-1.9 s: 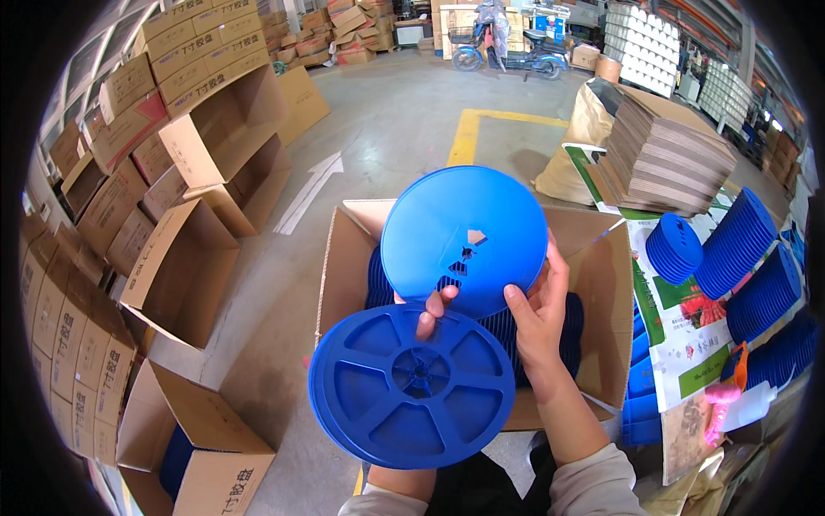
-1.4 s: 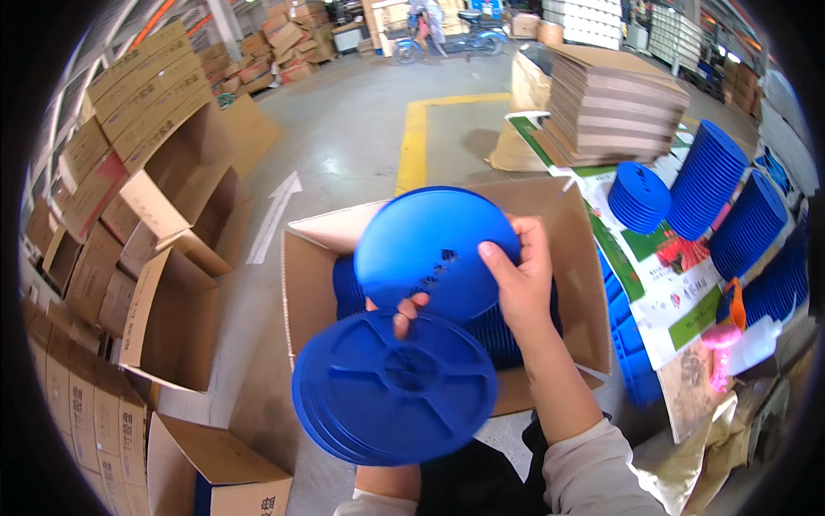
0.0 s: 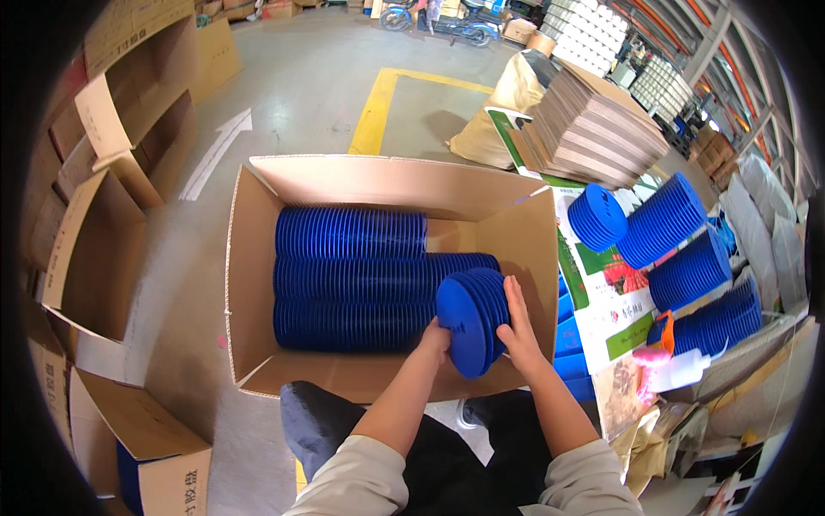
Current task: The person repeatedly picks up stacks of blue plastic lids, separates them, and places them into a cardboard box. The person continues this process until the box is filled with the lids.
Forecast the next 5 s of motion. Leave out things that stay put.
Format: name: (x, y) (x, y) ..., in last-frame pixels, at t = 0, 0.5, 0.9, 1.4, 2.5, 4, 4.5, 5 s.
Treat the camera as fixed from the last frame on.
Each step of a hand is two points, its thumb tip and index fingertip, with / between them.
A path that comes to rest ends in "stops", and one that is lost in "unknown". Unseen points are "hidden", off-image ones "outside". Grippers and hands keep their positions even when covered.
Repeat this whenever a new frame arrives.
stack of blue plastic lids: (472, 321) (480, 260) (465, 250) (447, 237) hidden hidden hidden hidden
stack of blue plastic lids: (597, 217) (597, 217) (597, 217) (597, 217) (584, 220) (416, 271) (374, 237) (333, 251)
left hand: (455, 320)/(461, 313) (458, 279)/(471, 280) (447, 271)/(467, 270) (441, 272)/(457, 288) (450, 301)/(450, 305) (384, 278)/(379, 261) (353, 267)/(329, 255) (323, 271)/(316, 258)
right hand: (495, 330)/(511, 280) (489, 213)/(497, 222) (449, 204)/(466, 211) (492, 247)/(491, 236) (586, 249)/(585, 248) (473, 239)/(458, 233) (407, 265)/(452, 212) (403, 400)/(413, 316)

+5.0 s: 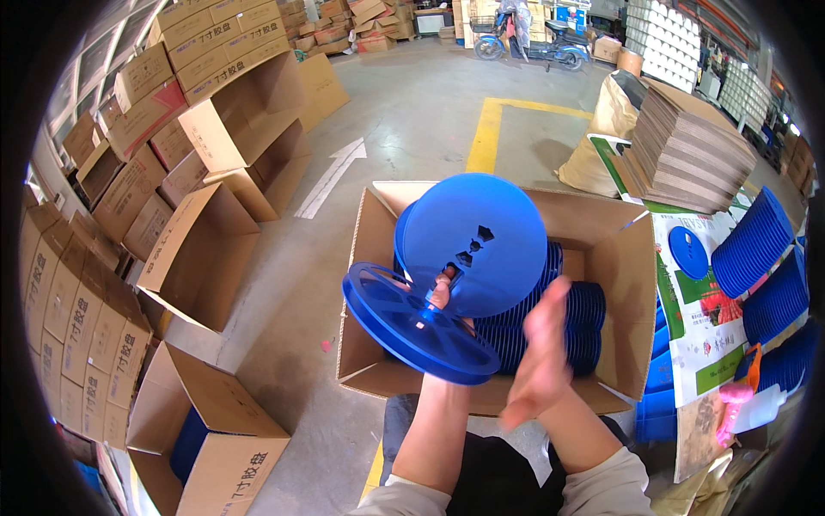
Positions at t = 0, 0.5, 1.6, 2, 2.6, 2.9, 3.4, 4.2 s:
stack of blue plastic lids: (454, 268) (456, 278) (460, 292) (471, 293) (482, 295) (460, 290) (480, 297) (468, 321)
left hand: (446, 282)/(439, 271) (453, 282)/(446, 266) (455, 291)/(447, 261) (454, 291)/(447, 257) (466, 292)/(458, 258) (454, 301)/(452, 269) (465, 300)/(465, 267) (480, 299)/(481, 287)
right hand: (503, 395)/(523, 319) (503, 299)/(548, 252) (529, 291)/(580, 241) (511, 369)/(571, 318) (554, 288)/(601, 245) (536, 428)/(594, 369) (553, 274)/(592, 229) (583, 384)/(595, 289)

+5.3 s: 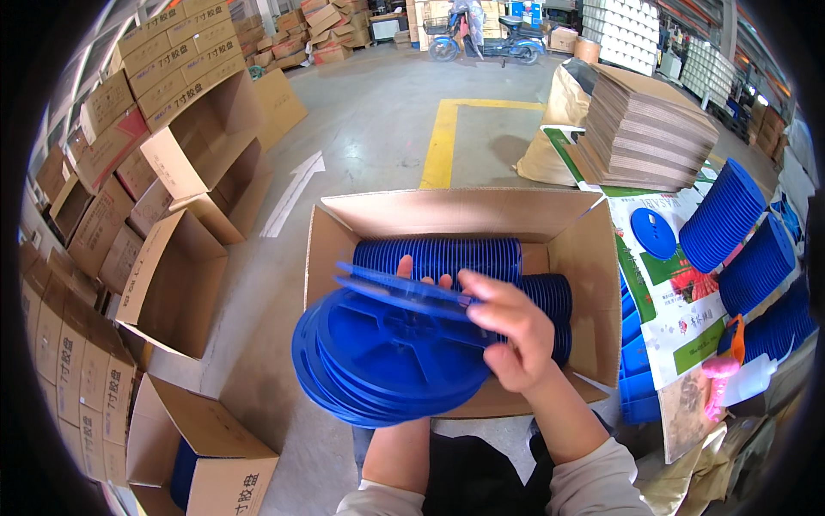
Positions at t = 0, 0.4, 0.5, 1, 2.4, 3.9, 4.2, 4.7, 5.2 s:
stack of blue plastic lids: (394, 346) (437, 317) (467, 330) (538, 315) (554, 267) (539, 259) stops
left hand: (392, 306)/(417, 274) (417, 310)/(435, 295) (434, 329)/(444, 317) (507, 319)/(518, 312) (531, 297)/(552, 285) (523, 317)/(536, 309) stops
right hand: (484, 352)/(477, 305) (518, 334)/(516, 280) (528, 321)/(520, 290) (589, 303)/(581, 278) (533, 227)/(543, 233) (539, 270)/(549, 248) (547, 263)/(549, 252) (545, 256)/(546, 245) (546, 256)/(547, 245)

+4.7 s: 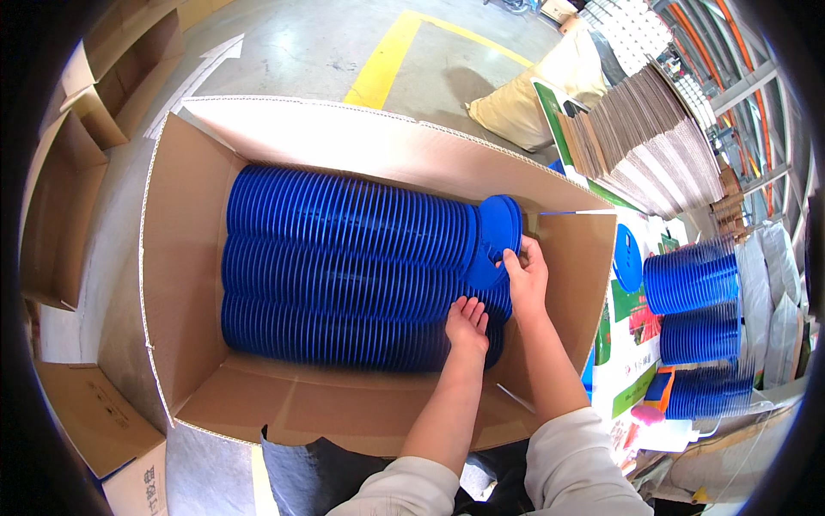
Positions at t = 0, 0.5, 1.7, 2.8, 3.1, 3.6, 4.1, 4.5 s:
left hand: (450, 304)/(464, 296) (451, 301)/(463, 294) (428, 292)/(433, 286) (429, 291)/(433, 285) (432, 291)/(435, 286) (432, 294)/(437, 287) (430, 285)/(434, 280) (430, 278)/(433, 272)
right hand: (507, 251)/(512, 237) (507, 251)/(512, 236) (531, 253)/(533, 246) (514, 253)/(512, 250) (486, 261)/(506, 235) (460, 278)/(478, 239) (633, 288)/(633, 291) (635, 285)/(633, 288)

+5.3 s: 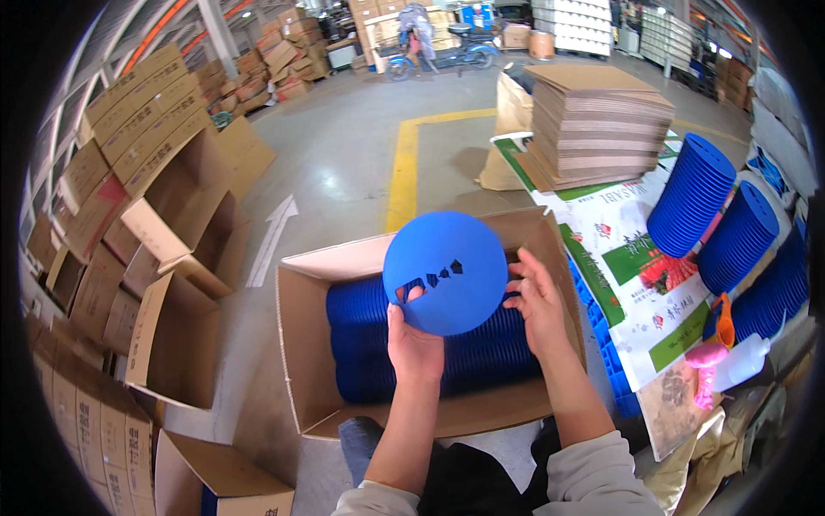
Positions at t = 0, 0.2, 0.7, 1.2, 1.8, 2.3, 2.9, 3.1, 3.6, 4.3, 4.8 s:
single blue plastic lid: (446, 273) (428, 283) (529, 265) (525, 271) hidden hidden hidden hidden hidden hidden hidden
tall stack of blue plastic lids: (690, 196) (690, 196) (690, 196) (690, 196) (690, 196) (690, 196) (691, 198) (691, 202) (683, 232) (674, 251) (674, 251)
stack of blue plastic lids: hidden hidden hidden hidden hidden hidden hidden hidden hidden (695, 205) (731, 211)
left hand: (398, 305)/(406, 288) (383, 326)/(388, 307) (495, 348)/(495, 341) (516, 343)/(519, 336) (524, 352)/(531, 347) (529, 369)/(534, 366) (528, 368)/(536, 367) (523, 363)/(529, 363) (529, 357)/(534, 355) (646, 206)/(632, 210) (700, 209)/(681, 192)
right hand: (527, 279)/(519, 257) (488, 297)/(474, 284) (558, 272)/(558, 269) (535, 266)/(538, 260) (595, 327)/(590, 313) (672, 268)/(676, 269) (673, 261)/(680, 255) (676, 265)/(685, 257) (669, 300)/(675, 286) (743, 228)/(729, 229) (765, 237)/(756, 223)

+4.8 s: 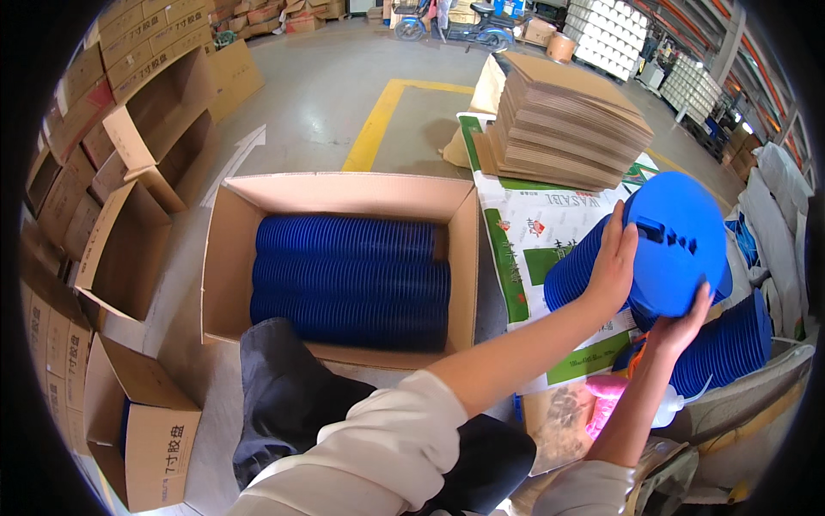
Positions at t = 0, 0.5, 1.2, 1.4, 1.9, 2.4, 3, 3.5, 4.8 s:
stack of blue plastic lids: (673, 245) (446, 285) (370, 275) (383, 276) (346, 239) (286, 250) (257, 262) (259, 267) (243, 271)
left hand: (630, 227)/(617, 206) (412, 299)/(407, 276) (351, 286)/(347, 272) (360, 287)/(357, 272) (329, 264)/(320, 245) (278, 259)/(279, 239) (244, 262)/(244, 242) (245, 265)/(245, 244) (231, 292)/(241, 256)
right hand: (706, 287)/(702, 270) (485, 293)/(499, 264) (492, 339)/(501, 328) (517, 352)/(527, 341) (373, 266)/(407, 233) (320, 263)/(366, 222) (288, 296)/(332, 246) (296, 261)/(334, 221) (254, 358)/(234, 330)

